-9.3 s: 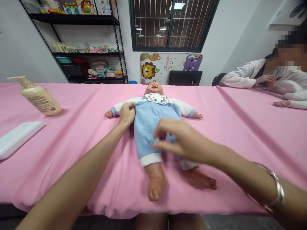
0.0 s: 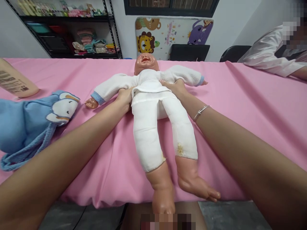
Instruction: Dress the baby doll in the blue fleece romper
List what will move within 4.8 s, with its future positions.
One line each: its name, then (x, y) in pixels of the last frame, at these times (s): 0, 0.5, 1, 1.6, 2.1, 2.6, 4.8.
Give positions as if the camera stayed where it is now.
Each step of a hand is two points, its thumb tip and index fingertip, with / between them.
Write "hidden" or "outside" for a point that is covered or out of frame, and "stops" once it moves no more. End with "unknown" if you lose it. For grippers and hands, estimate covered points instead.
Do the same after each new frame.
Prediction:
baby doll: (153, 94) (157, 95) (155, 97) (155, 96) (157, 96) (157, 95) (159, 90)
right hand: (159, 82)/(167, 84) (187, 79)/(188, 80) (183, 92)/(184, 90) (174, 96)/(174, 92) (176, 98)/(176, 97) (182, 95)/(177, 88) (183, 121)/(173, 92)

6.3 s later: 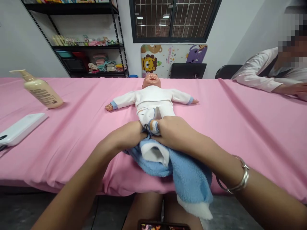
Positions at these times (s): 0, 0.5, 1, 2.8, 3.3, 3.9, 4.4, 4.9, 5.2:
blue fleece romper: (173, 160) (169, 145) (171, 139) hidden (155, 127) (161, 125) (159, 127) (158, 129) (156, 134)
left hand: (148, 133)/(153, 130) (145, 118)/(149, 115) (157, 129)/(164, 123) unknown
right hand: (154, 133)/(157, 132) (160, 115)/(156, 113) (165, 117)/(159, 111) unknown

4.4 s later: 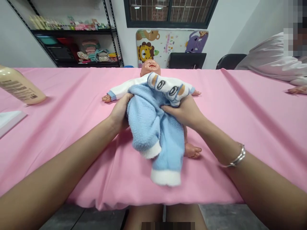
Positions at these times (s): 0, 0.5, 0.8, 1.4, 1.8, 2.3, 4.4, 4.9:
baby doll: (145, 82) (145, 82) (145, 82) (145, 82) (145, 82) (145, 82) hidden (153, 95)
blue fleece romper: (158, 125) (156, 126) (154, 132) (157, 130) (154, 127) (157, 125) (160, 142) (164, 144)
left hand: (139, 96)/(141, 103) (143, 97)/(145, 99) (140, 100)/(142, 102) (150, 107)/(151, 102) (144, 100)/(143, 99) (147, 104)/(146, 104) (181, 125)/(177, 129) (178, 122)/(177, 121)
right hand: (161, 109)/(160, 98) (156, 99)/(152, 95) (147, 125)/(146, 105) (154, 111)/(152, 100) (148, 118)/(147, 98) (157, 105)/(158, 95) unknown

